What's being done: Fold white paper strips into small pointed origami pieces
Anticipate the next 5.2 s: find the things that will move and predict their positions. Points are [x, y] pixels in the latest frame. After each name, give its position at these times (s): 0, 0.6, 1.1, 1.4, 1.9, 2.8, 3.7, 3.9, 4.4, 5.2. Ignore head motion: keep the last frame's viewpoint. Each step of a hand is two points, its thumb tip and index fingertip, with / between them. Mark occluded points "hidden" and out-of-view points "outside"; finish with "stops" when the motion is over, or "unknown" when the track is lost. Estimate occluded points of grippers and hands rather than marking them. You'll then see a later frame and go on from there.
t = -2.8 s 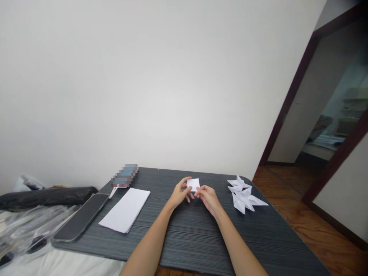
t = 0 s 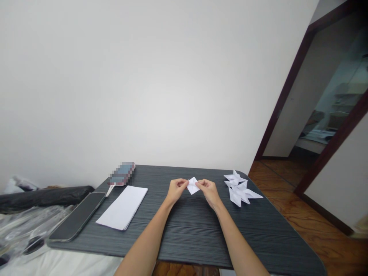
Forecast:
left hand: [189, 182]/[190, 184] [189, 183]/[191, 183] [191, 186]/[191, 178] [189, 183]/[190, 176] [189, 182]/[192, 186] [187, 185]/[190, 183] [189, 186]/[191, 187] [192, 188]/[192, 190] [190, 187]/[193, 193] [194, 190]/[195, 187]
right hand: [196, 183]/[199, 187] [197, 184]/[202, 188] [194, 186]/[197, 181] [195, 188]/[194, 182] [195, 187]/[190, 187] [198, 187]/[193, 184] [196, 185]/[194, 185] [195, 185]/[193, 186] [195, 184]/[193, 187] [193, 186]/[190, 179]

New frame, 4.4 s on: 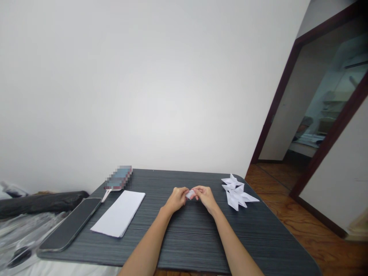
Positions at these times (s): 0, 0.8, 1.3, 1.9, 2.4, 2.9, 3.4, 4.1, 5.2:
left hand: [189, 191]/[192, 197] [192, 194]/[193, 191] [192, 192]/[192, 189] [186, 186]/[188, 186] [192, 194]/[192, 192] [194, 195]/[193, 203] [190, 192]/[191, 193] [187, 187]/[189, 183] [190, 192]/[191, 190]
right hand: [193, 188]/[192, 190] [191, 189]/[189, 183] [191, 190]/[188, 182] [193, 187]/[189, 186] [192, 188]/[191, 189] [194, 187]/[192, 190] [192, 189]/[188, 190] [194, 188]/[191, 187] [194, 192]/[192, 190]

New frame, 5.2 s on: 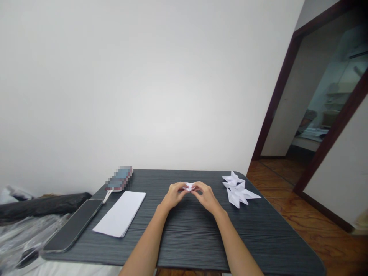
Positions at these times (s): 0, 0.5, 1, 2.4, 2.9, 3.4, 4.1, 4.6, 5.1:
white origami paper boat: [189, 187] [190, 186] [190, 188] [204, 201] [245, 204] stops
white paper strip: [120, 213] [120, 213] [120, 213] [120, 213] [120, 213] [118, 213] [119, 213] [178, 206] [191, 194]
left hand: [189, 191]/[190, 188] [189, 187]/[190, 183] [190, 189]/[189, 184] [175, 202]/[178, 199] [142, 215]/[148, 207] [127, 223]/[121, 215] [138, 211]/[131, 209] [175, 209]/[174, 212] [182, 183]/[182, 186]
right hand: [193, 191]/[191, 189] [193, 188]/[192, 187] [191, 190]/[191, 188] [213, 204]/[209, 199] [253, 213]/[250, 208] [279, 224]/[290, 216] [269, 219]/[271, 209] [252, 212]/[249, 203] [209, 198]/[202, 198]

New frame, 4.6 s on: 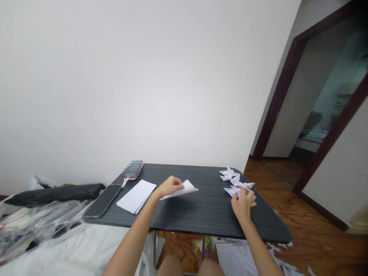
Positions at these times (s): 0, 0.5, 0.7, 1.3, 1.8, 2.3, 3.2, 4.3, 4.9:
white paper strip: [182, 189] [192, 182] [189, 181] [190, 181] [189, 177] [190, 173] [193, 184] [193, 184] [191, 182]
left hand: [180, 188]/[179, 190] [186, 172]/[186, 175] [183, 171]/[184, 173] [181, 174]/[182, 174] [185, 175]/[185, 171] [183, 177]/[187, 174] [189, 172]/[190, 172] [188, 172]/[190, 174] [186, 170]/[188, 171]
right hand: [238, 194]/[237, 187] [206, 182]/[201, 183] [193, 177]/[192, 181] [196, 176]/[194, 175] [198, 174]/[196, 169] [199, 173]/[198, 169] [195, 174]/[194, 174] [194, 173]/[194, 172] [197, 173]/[195, 175]

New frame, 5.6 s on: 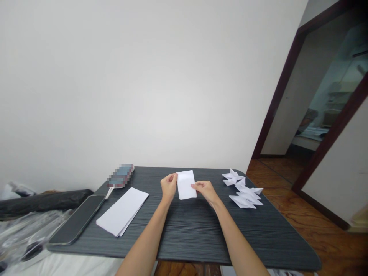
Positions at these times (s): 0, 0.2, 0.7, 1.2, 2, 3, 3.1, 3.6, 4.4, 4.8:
white paper strip: [186, 185] [181, 184] [188, 187] [192, 183] [188, 178] [188, 190] [189, 191] [190, 193] [190, 194] [191, 190]
left hand: [177, 175]/[179, 174] [173, 174]/[174, 173] [179, 175]/[180, 175] [186, 181]/[188, 181] [182, 180]/[183, 178] [187, 181]/[191, 180] [190, 183]/[192, 181] [191, 184]/[193, 183] [189, 183]/[191, 185] [188, 182]/[190, 184]
right hand: [192, 185]/[191, 188] [190, 192]/[190, 194] [195, 185]/[192, 187] [199, 182]/[197, 179] [200, 181]/[200, 178] [195, 184]/[193, 186] [195, 185]/[192, 186] [195, 184]/[191, 185] [194, 185]/[193, 186] [196, 180]/[193, 181]

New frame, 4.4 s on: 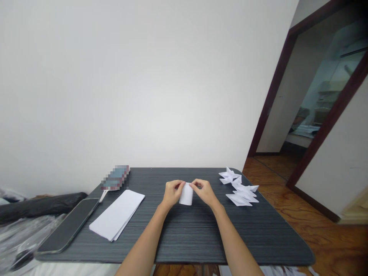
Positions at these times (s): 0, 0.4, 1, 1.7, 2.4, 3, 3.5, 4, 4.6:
white paper strip: [186, 194] [187, 190] [188, 196] [189, 183] [195, 189] [195, 191] [193, 188] [193, 182] [194, 184]
left hand: [185, 184]/[187, 185] [184, 182]/[186, 184] [186, 186]/[188, 189] [181, 181]/[184, 176] [189, 197]/[194, 187] [190, 200]/[194, 188] [188, 187]/[190, 184] [188, 187]/[190, 180] [188, 184]/[189, 179]
right hand: [190, 185]/[190, 186] [192, 180]/[189, 181] [187, 186]/[185, 188] [192, 180]/[189, 183] [196, 183]/[193, 187] [196, 183]/[192, 187] [195, 183]/[193, 175] [195, 180]/[194, 182] [197, 180]/[196, 183]

